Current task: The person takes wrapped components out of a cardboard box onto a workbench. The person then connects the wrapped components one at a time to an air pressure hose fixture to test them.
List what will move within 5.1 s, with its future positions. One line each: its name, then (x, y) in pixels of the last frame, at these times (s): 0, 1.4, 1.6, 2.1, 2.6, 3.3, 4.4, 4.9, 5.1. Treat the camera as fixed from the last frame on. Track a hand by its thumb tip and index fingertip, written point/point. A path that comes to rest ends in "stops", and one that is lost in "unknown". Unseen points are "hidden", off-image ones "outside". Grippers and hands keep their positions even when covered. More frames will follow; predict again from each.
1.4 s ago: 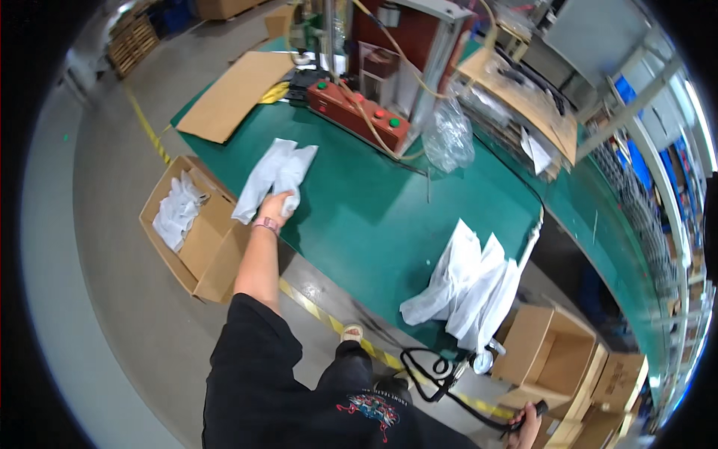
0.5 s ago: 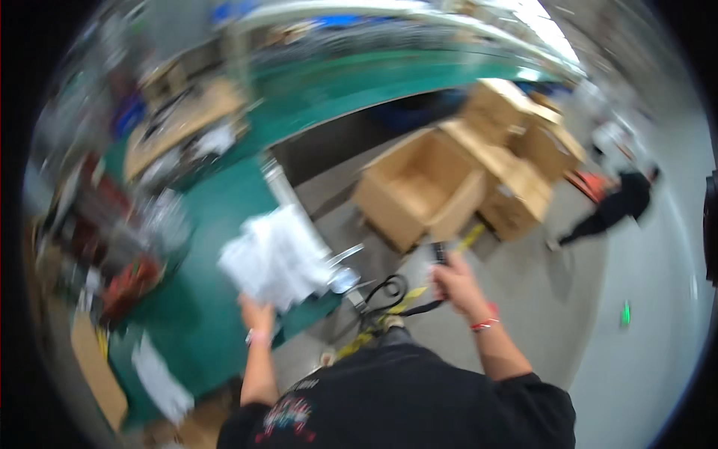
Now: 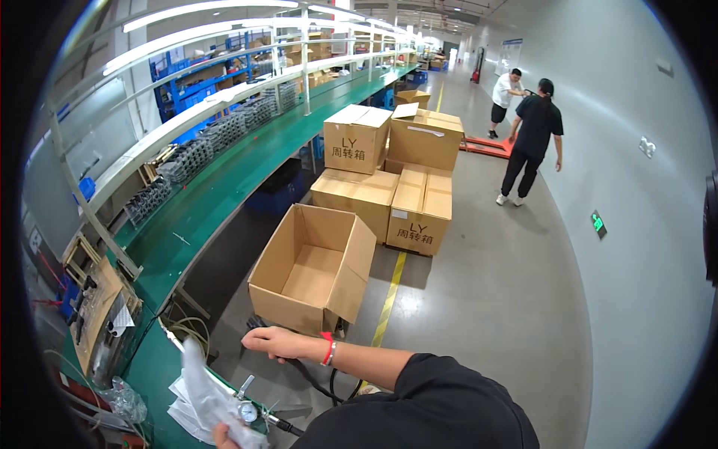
black air hose with connector: (280, 350) (289, 359) (269, 345) (277, 392) (277, 396) (295, 409) (290, 441) outside outside
component in white sleeve: (213, 398) (263, 365) (237, 360) (173, 386) (177, 378) (198, 379) (180, 415) outside outside
left hand: (207, 419)/(227, 405) (280, 391)/(287, 374) (254, 387)/(256, 371) (204, 388)/(198, 378) (217, 389)/(205, 376) (235, 393)/(232, 385) (214, 430)/(214, 421) outside outside
right hand: (255, 347)/(251, 345) (249, 345)/(243, 351) (254, 335)/(246, 333) (277, 396)/(263, 390) (276, 401)/(268, 397) (285, 409)/(294, 413) (275, 400)/(279, 407) (241, 387)/(246, 391) (232, 382)/(237, 386)

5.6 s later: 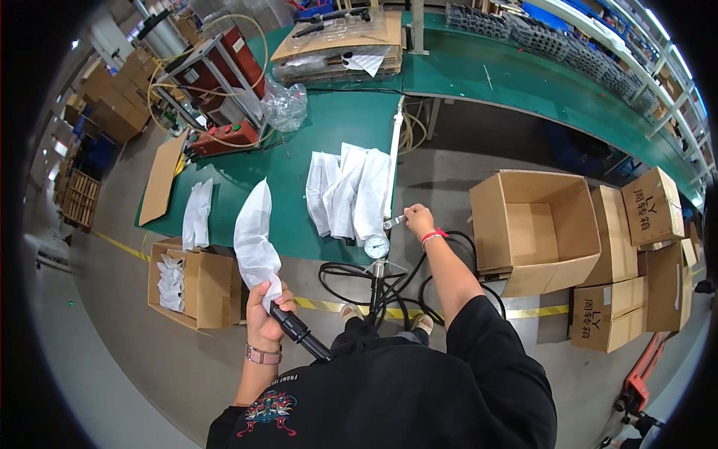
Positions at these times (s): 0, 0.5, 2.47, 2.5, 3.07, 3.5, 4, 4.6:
black air hose with connector: (314, 346) (335, 344) (465, 331) (465, 331) (460, 325) (459, 314) stops
component in white sleeve: (256, 245) (255, 240) (459, 209) (458, 210) (461, 209) (462, 205) (460, 209) (454, 214)
metal valve lever: (398, 220) (412, 228) hidden hidden (406, 228) stops
left hand: (265, 284)/(275, 274) (268, 290)/(274, 279) (464, 256)/(467, 248) (464, 255)/(467, 248) (463, 246)/(467, 243) (461, 250)/(464, 246) (461, 251)/(464, 248) (456, 253)/(459, 252)
right hand: (409, 209)/(409, 215) (417, 239)/(420, 236) (466, 316)/(451, 307) (464, 316)/(451, 307) (460, 318)/(451, 312) stops

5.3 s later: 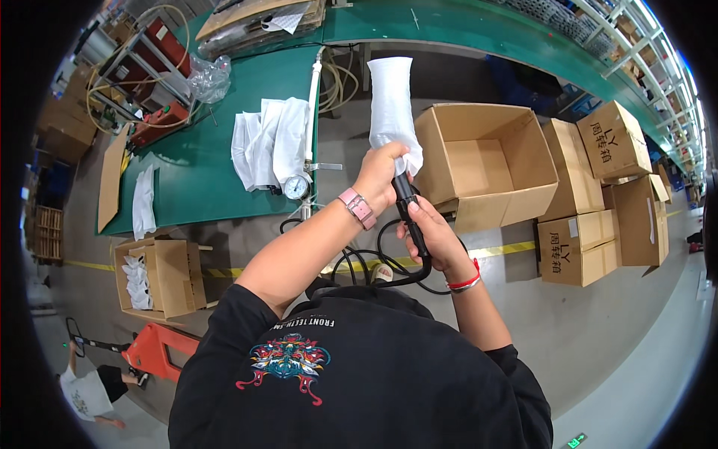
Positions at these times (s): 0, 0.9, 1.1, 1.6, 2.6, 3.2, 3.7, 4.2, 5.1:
black air hose with connector: (413, 222) (409, 230) (403, 236) (410, 242) (434, 218) (416, 196) (349, 200) (337, 179) (379, 201)
component in white sleeve: (393, 118) (392, 129) (384, 143) (344, 147) (221, 146) (236, 247) (167, 214) (268, 196) (230, 230)
left hand: (408, 161)/(412, 166) (423, 189)/(429, 195) (426, 190)/(433, 195) (392, 154)/(401, 153) (251, 181)/(269, 166) (253, 263)/(268, 259) (189, 251)/(201, 243) (279, 253)/(295, 232) (247, 257)/(256, 243)
right hand: (414, 205)/(402, 203) (411, 212)/(399, 213) (406, 218)/(396, 226) (423, 214)/(414, 233) (437, 183)/(432, 186) (408, 162)/(402, 167) (344, 166)/(345, 170) (320, 153)/(330, 149) (359, 172)/(369, 166)

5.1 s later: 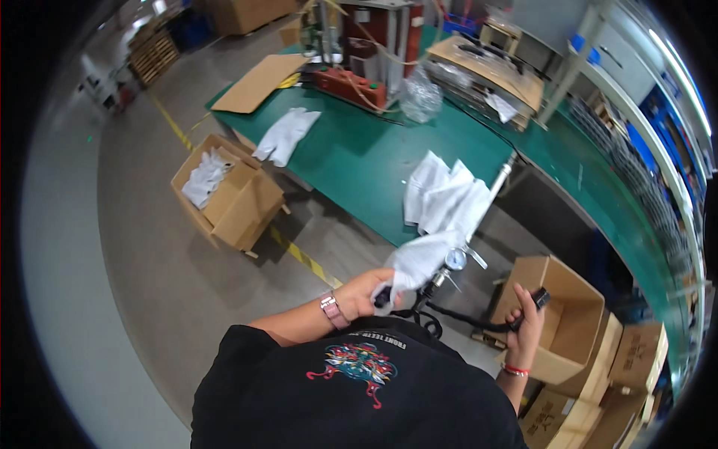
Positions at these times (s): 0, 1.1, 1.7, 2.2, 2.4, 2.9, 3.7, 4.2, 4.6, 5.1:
black air hose with connector: (521, 318) (504, 325) (498, 344) (514, 362) (520, 339) (554, 300) (509, 312) (501, 313) (494, 319) (489, 320)
component in white sleeve: (418, 262) (303, 140) stops
component in white sleeve: (421, 187) (421, 187) (423, 182) (408, 175) (436, 174) (525, 299) (517, 204) (537, 215) (545, 229) (542, 236)
left hand: (400, 285)/(408, 278) (305, 153)/(301, 150) (416, 204)/(401, 201) (397, 187)/(397, 188) (405, 199)/(418, 198) (478, 327)/(487, 332) (497, 216)/(506, 217) (513, 242)/(522, 232) (515, 258)/(526, 247) (516, 259)/(522, 256)
right hand: (525, 292)/(529, 291) (511, 306)/(515, 310) (509, 323)/(513, 325) (522, 345)/(524, 344) (520, 323)/(525, 320) (545, 284)/(541, 276) (513, 314)/(510, 301) (496, 313)/(500, 304) (491, 317)/(489, 312) (481, 316)/(487, 314)

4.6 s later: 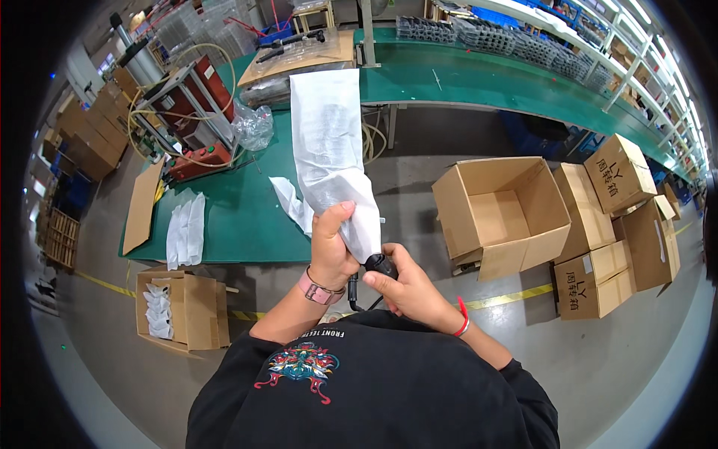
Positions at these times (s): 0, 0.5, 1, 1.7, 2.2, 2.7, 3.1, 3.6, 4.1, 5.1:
black air hose with connector: (384, 272) (382, 275) (378, 268) (377, 274) (383, 295) (326, 325) (299, 336) (288, 326) (295, 322) (337, 308)
component in white sleeve: (335, 168) (345, 174) (334, 161) (341, 160) (368, 176) (263, 224) (215, 279) (211, 281) (212, 274) (253, 231)
left hand: (350, 209)/(358, 191) (355, 209)/(367, 199) (334, 186)/(348, 173) (340, 199)/(357, 183) (359, 213)/(373, 203) (287, 269)/(295, 255) (256, 300)/(257, 287) (254, 296)/(257, 286) (247, 292)/(250, 281) (284, 258)/(289, 245)
right hand: (373, 274)/(379, 268) (367, 277)/(379, 271) (366, 276)/(373, 268) (367, 278)/(371, 281) (370, 279)/(367, 286) (376, 229)/(373, 236) (328, 207)/(322, 214) (352, 189)/(349, 197) (383, 193)/(382, 201) (338, 263)/(333, 264)

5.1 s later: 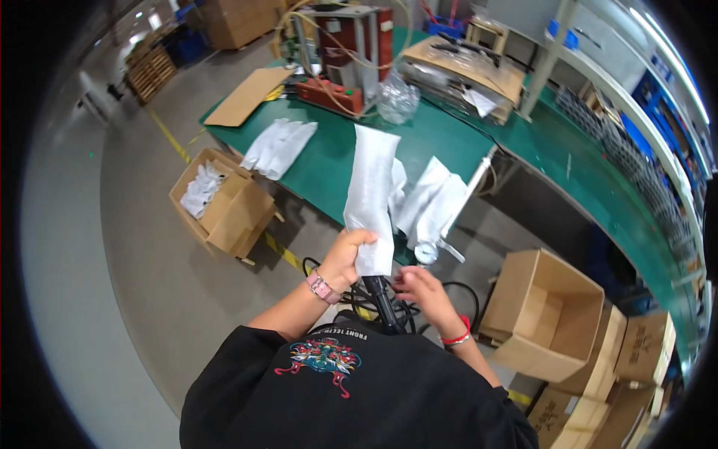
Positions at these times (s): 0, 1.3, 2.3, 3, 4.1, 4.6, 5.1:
black air hose with connector: (386, 312) (424, 318) (431, 321) (429, 302) (435, 302) (440, 305) (437, 309)
component in white sleeve: (370, 202) (439, 207) (448, 192) (432, 189) (462, 225) (468, 229) (467, 233)
left hand: (372, 239)/(382, 230) (432, 242)/(440, 232) (440, 218)/(448, 218) (429, 211)/(437, 211) (453, 258)/(461, 250) (456, 261)/(465, 252) (453, 264)/(463, 256)
right hand: (412, 275)/(405, 272) (434, 288)/(419, 304) (435, 263)/(423, 269) (417, 299)/(424, 296) (424, 298)/(430, 299) (429, 302)/(435, 302) (426, 306)/(432, 306)

